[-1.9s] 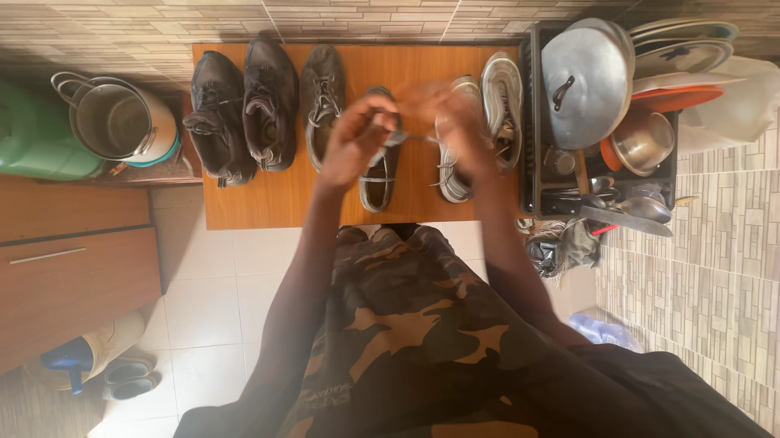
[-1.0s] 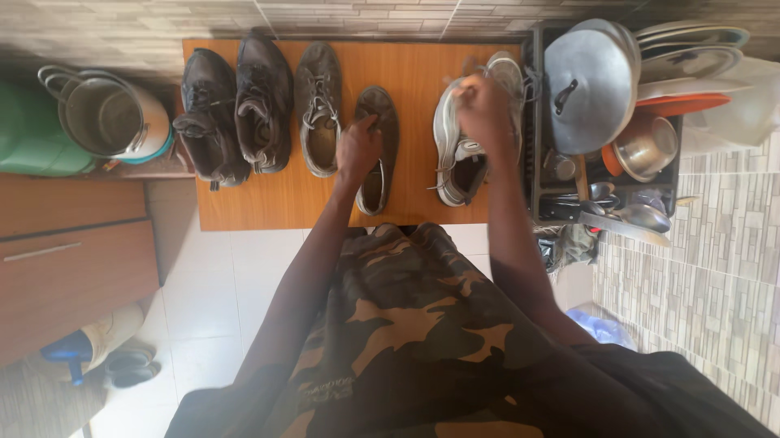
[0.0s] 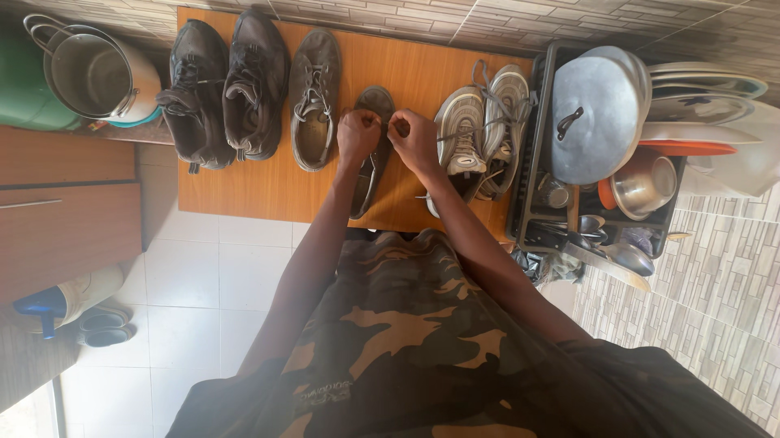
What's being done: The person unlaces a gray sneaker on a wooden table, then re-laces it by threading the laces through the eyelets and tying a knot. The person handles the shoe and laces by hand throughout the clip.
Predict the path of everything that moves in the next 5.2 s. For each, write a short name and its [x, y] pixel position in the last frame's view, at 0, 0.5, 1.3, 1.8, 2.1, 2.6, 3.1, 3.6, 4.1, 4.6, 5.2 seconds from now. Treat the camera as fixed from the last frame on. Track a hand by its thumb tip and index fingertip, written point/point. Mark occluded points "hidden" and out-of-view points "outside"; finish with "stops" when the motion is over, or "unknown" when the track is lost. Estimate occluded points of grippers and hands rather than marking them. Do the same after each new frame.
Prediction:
gray canvas sneaker: [370, 152] [374, 155] [375, 157] [376, 157] [375, 158] [381, 150] [370, 135] [373, 136] [380, 138] stops
gray shoelace: [490, 107] [493, 106] [492, 106] [494, 105] [493, 107] [387, 108] [374, 99] [380, 103] [393, 102] [391, 104] [365, 97]
left hand: [376, 122]/[376, 122] [376, 126]/[378, 121] [381, 128]/[385, 120] [383, 128]/[386, 121] [380, 120]/[381, 115] [280, 43]/[274, 33] [203, 16]/[181, 3] [353, 90]/[362, 85] [389, 110]/[390, 87] [369, 94]/[371, 97] [246, 70]/[257, 69]
right hand: [388, 126]/[392, 125] [388, 125]/[391, 122] [393, 129]/[394, 121] [394, 129]/[395, 121] [386, 131]/[393, 118] [396, 123]/[411, 118] [389, 125]/[411, 105] [375, 121]/[393, 89] [390, 122]/[401, 95] [390, 118]/[406, 112] [393, 114]/[396, 119]

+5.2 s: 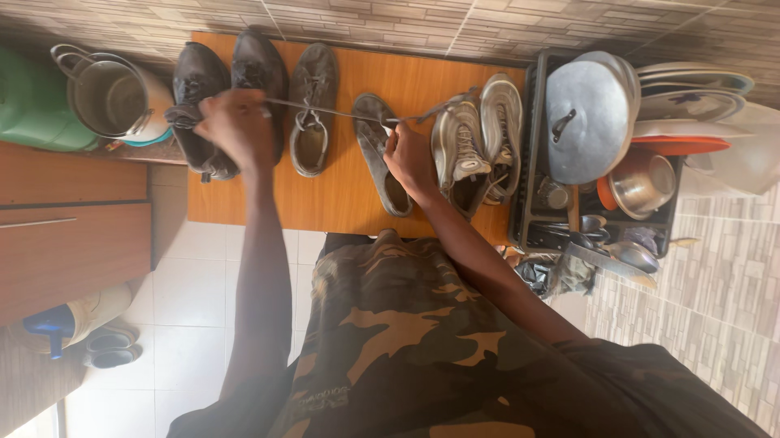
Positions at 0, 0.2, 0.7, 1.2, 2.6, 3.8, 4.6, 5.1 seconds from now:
gray canvas sneaker: [381, 155] [379, 154] [388, 166] [388, 166] [388, 166] [388, 166] [381, 171] [379, 170]
gray shoelace: [363, 118] [362, 119] [364, 128] [357, 154] [418, 254] [378, 146] [367, 145] [358, 146]
left hand: [247, 98]/[258, 96] [209, 103]/[211, 106] [329, 183]/[330, 181] [316, 226]/[305, 214] [436, 295]/[447, 290] [358, 162]/[364, 154] [353, 146]/[345, 157] [340, 148]/[340, 156]
right hand: [391, 133]/[395, 137] [390, 132]/[393, 138] [395, 126]/[400, 117] [404, 187]/[400, 194] [453, 301]/[438, 292] [380, 135]/[375, 134] [364, 142]/[366, 142] [359, 142]/[362, 143]

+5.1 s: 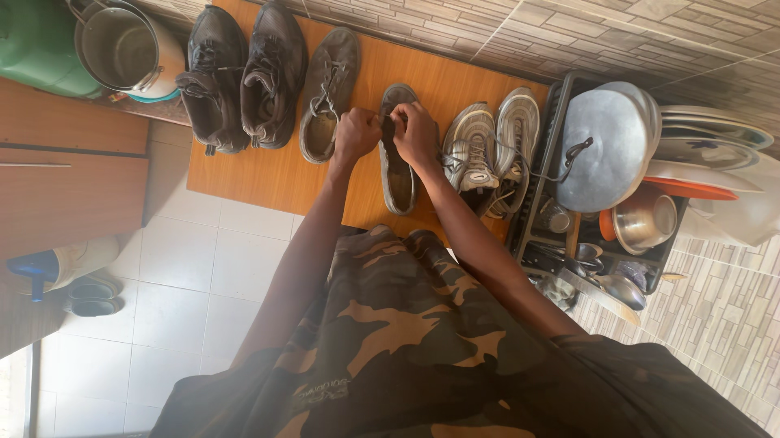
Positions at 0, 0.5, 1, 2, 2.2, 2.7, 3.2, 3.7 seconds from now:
gray canvas sneaker: [397, 150] [400, 148] [400, 149] [413, 148] [415, 149] [427, 155] stops
gray shoelace: [392, 118] [396, 116] [398, 115] [405, 117] [404, 125] [423, 138] [470, 141] [478, 162]
left hand: [374, 117]/[372, 126] [380, 116]/[377, 126] [388, 117]/[389, 114] [124, 52]/[139, 51] [78, 121]/[87, 113] [403, 177]/[408, 167] [442, 126]/[440, 122] [407, 204]/[417, 217]
right hand: [394, 114]/[397, 115] [392, 116]/[395, 118] [399, 117]/[400, 113] [417, 139]/[431, 147] [419, 142]/[434, 152] [461, 145]/[468, 140] [514, 159]/[515, 159] [495, 218]/[491, 209]

